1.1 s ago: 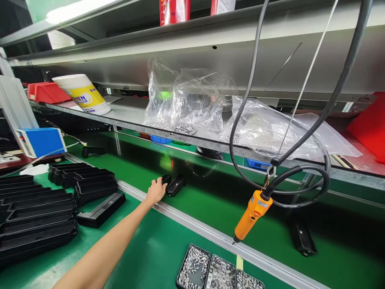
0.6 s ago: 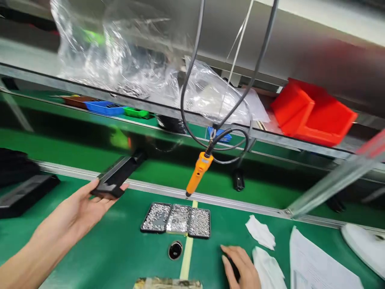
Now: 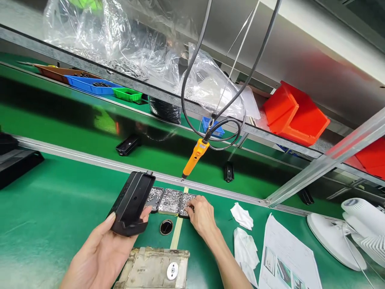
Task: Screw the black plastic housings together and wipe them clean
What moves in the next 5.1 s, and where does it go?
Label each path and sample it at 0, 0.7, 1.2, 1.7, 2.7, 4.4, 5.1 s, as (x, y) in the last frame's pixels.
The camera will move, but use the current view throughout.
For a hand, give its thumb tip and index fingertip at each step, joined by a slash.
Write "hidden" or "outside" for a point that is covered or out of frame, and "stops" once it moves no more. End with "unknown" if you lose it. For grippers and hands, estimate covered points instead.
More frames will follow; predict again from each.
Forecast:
black plastic housing: (132, 202) (133, 205) (132, 206) (132, 206) (139, 209) (206, 254) (176, 261)
left hand: (121, 217)/(131, 198) (116, 218)/(128, 203) (113, 219)/(128, 205) (114, 218)/(128, 204) (124, 220)/(137, 210) (178, 254)/(178, 221) (164, 266)/(166, 236)
right hand: (189, 208)/(188, 207) (180, 257)/(177, 262) (178, 284)/(171, 267) (180, 287)/(172, 268) (184, 275)/(177, 262) (209, 281)/(226, 242) outside/(196, 242)

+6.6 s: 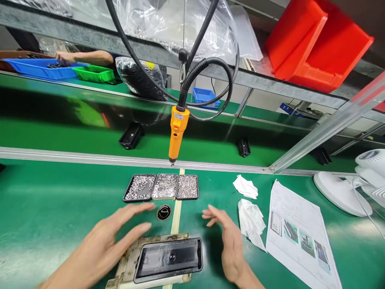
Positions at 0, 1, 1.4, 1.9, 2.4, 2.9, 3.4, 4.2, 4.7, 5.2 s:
small metal washer: hidden hidden hidden hidden hidden hidden hidden hidden (159, 225) (159, 242)
left hand: (149, 227)/(155, 206) (188, 185)/(187, 187) (190, 180)/(187, 185) (159, 255)/(162, 267) (162, 255)/(165, 264) (158, 257)/(163, 262) (183, 189)/(182, 196) (170, 185)/(168, 190) (158, 220)/(157, 236) (158, 252)/(155, 272)
right hand: (224, 233)/(209, 211) (217, 207)/(207, 217) (216, 206)/(206, 210) (215, 206)/(207, 216) (215, 206)/(209, 221) (214, 206)/(207, 218) (214, 206)/(206, 216) (214, 206)/(205, 213) (213, 207)/(210, 220) (213, 206)/(214, 224)

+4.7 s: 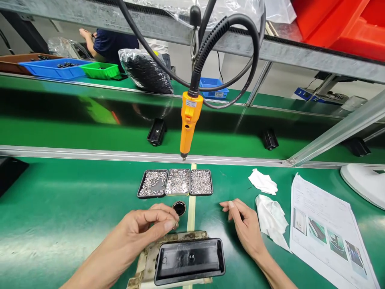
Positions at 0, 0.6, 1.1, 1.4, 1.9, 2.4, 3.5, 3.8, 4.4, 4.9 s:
orange electric screwdriver: (189, 123) (189, 123) (189, 123) (189, 123) (189, 123) (189, 123) (220, 143) (200, 160) hidden hidden
small metal washer: (175, 224) (177, 242) (178, 260) (191, 259) stops
small silver screw: hidden hidden hidden hidden hidden hidden (170, 205) (169, 228) (166, 231) (165, 232)
left hand: (174, 220)/(174, 236) (177, 253)/(175, 273) outside/(178, 261) outside/(191, 263) (153, 243)/(170, 226) (157, 182)/(156, 182) (159, 205)/(167, 207) (167, 226)/(170, 223) (165, 230)/(166, 230) (164, 229)/(164, 231)
right hand: (230, 204)/(227, 217) (230, 203)/(231, 221) (229, 204)/(228, 221) (229, 203)/(225, 218) (229, 204)/(230, 222) (230, 203)/(227, 217) (204, 147)/(203, 132) (203, 155)/(187, 156) (174, 174)/(155, 183) (165, 191)/(148, 199)

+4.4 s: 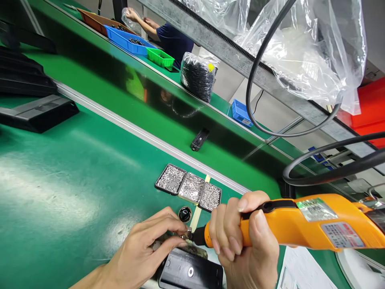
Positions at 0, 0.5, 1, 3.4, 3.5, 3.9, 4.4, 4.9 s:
orange electric screwdriver: (292, 225) (287, 236) (278, 224) (229, 199) (229, 199) (229, 198) (238, 194) (308, 261)
small silver screw: (185, 236) (184, 237) (184, 234) (186, 213) (186, 213) (186, 213) (187, 213) (204, 261)
left hand: (182, 234)/(188, 236) (181, 233)/(185, 236) (179, 232)/(182, 223) unknown
right hand: (259, 206)/(250, 210) (249, 218)/(240, 221) (238, 204)/(233, 210) (204, 190)/(202, 193) (203, 190)/(203, 193) (203, 189)/(203, 192) (215, 182)/(213, 188) (303, 243)/(284, 240)

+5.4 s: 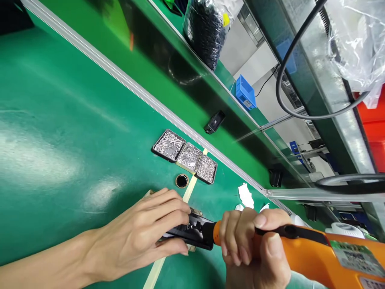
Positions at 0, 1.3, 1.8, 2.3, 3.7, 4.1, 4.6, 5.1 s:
black plastic housing: (188, 231) (188, 231) (188, 229) (197, 209) stops
orange electric screwdriver: (304, 250) (289, 259) (285, 133) stops
white wiping cloth: (239, 209) (239, 209) (239, 209) (264, 243) (222, 240) (220, 241) (207, 226) (206, 232)
left hand: (185, 238)/(190, 227) (184, 237)/(191, 218) (193, 250)/(202, 216) (208, 189)/(205, 201) (199, 188)/(199, 202) (199, 191)/(200, 203) (198, 192)/(196, 209) (199, 194)/(203, 205)
right hand: (273, 231)/(264, 227) (321, 250)/(290, 245) (260, 191)/(261, 179) (248, 216)/(243, 218) (214, 230)/(209, 226) (213, 225)/(210, 222) (197, 233)/(202, 212) (201, 234)/(202, 212)

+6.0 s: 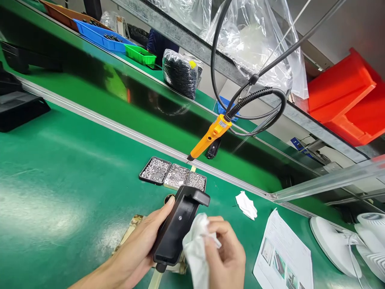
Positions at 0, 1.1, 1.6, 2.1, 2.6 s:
white wiping cloth: (199, 247) (180, 237) (197, 242) (190, 234) (194, 231)
right hand: (205, 230)/(200, 234) (180, 250)/(175, 232) (204, 237)/(205, 230) (182, 243)/(184, 219) (183, 243)/(184, 219)

